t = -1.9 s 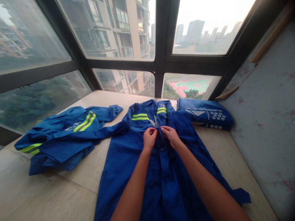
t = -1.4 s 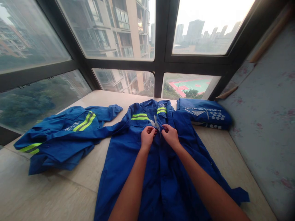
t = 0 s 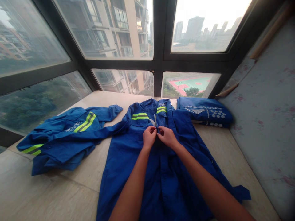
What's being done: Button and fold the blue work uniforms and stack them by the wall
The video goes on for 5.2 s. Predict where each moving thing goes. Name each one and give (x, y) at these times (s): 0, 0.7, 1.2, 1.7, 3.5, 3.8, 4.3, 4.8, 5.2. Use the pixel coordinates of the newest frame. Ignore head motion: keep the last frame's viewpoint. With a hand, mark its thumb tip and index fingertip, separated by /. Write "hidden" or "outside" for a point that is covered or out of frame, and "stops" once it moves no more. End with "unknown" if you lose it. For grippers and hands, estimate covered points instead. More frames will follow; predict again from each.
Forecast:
right hand: (158, 133)/(157, 129) (160, 133)/(157, 128) (159, 132)/(157, 129) (157, 130)/(157, 131) (166, 117)/(166, 114) (158, 117)/(156, 115) (163, 110)/(162, 110) (159, 111)/(160, 111) (157, 110)/(158, 109)

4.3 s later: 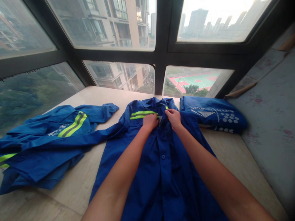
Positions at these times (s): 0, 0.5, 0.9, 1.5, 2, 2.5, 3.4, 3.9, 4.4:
left hand: (158, 120)/(157, 118) (157, 119)/(157, 118) (154, 113)/(153, 113) (154, 115)/(155, 113) (156, 109)/(156, 112) (157, 109)/(155, 113) (157, 113)/(156, 115) (155, 113)/(155, 113) (154, 114)/(154, 111)
right hand: (165, 111)/(164, 111) (160, 113)/(161, 113) (158, 111)/(159, 110) (158, 114)/(155, 111) (159, 113)/(155, 111) (160, 118)/(155, 119) (159, 114)/(156, 112) (156, 114)/(154, 114) (158, 112)/(157, 112)

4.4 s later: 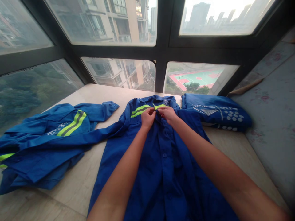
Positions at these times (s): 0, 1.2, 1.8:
blue work shirt with reflective stripes: (163, 155) (158, 156) (162, 163)
right hand: (159, 110)/(158, 110) (241, 199)/(233, 183) (253, 215)/(241, 199)

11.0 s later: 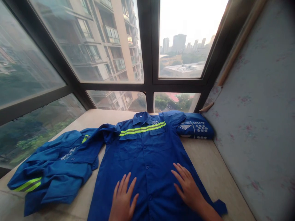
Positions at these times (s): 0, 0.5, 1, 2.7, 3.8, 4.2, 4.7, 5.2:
blue work shirt with reflective stripes: (147, 165) (144, 160) (143, 154) hidden (147, 157) (147, 159) (146, 159) (146, 162)
left hand: (133, 193)/(135, 179) (148, 170)/(150, 159) (148, 171)/(151, 159) (147, 168)/(150, 158) (152, 163)/(151, 157) (164, 177)/(162, 175) (157, 169)/(153, 164) (171, 191)/(172, 186)
right hand: (178, 184)/(172, 172) (166, 121)/(167, 121) (170, 109)/(169, 108) unknown

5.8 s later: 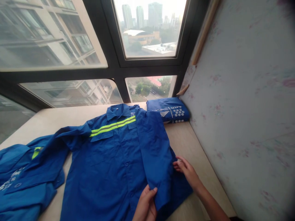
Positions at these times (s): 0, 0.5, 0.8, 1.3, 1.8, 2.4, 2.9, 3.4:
blue work shirt with reflective stripes: (126, 162) (126, 163) (127, 163) (126, 164) (126, 164) (122, 169) (125, 157) (124, 158)
left hand: (159, 188)/(158, 179) (164, 197)/(164, 187) (166, 202)/(166, 196) (134, 184)/(134, 175) (116, 192)/(112, 178) (115, 174)/(115, 167) (137, 112)/(135, 112) (136, 110)/(134, 110)
right hand: (178, 160)/(175, 156) (179, 175)/(176, 163) (181, 181)/(178, 167) (168, 172)/(162, 163) (155, 184)/(149, 172) (164, 150)/(162, 146) (158, 125)/(156, 123) (160, 125)/(159, 125)

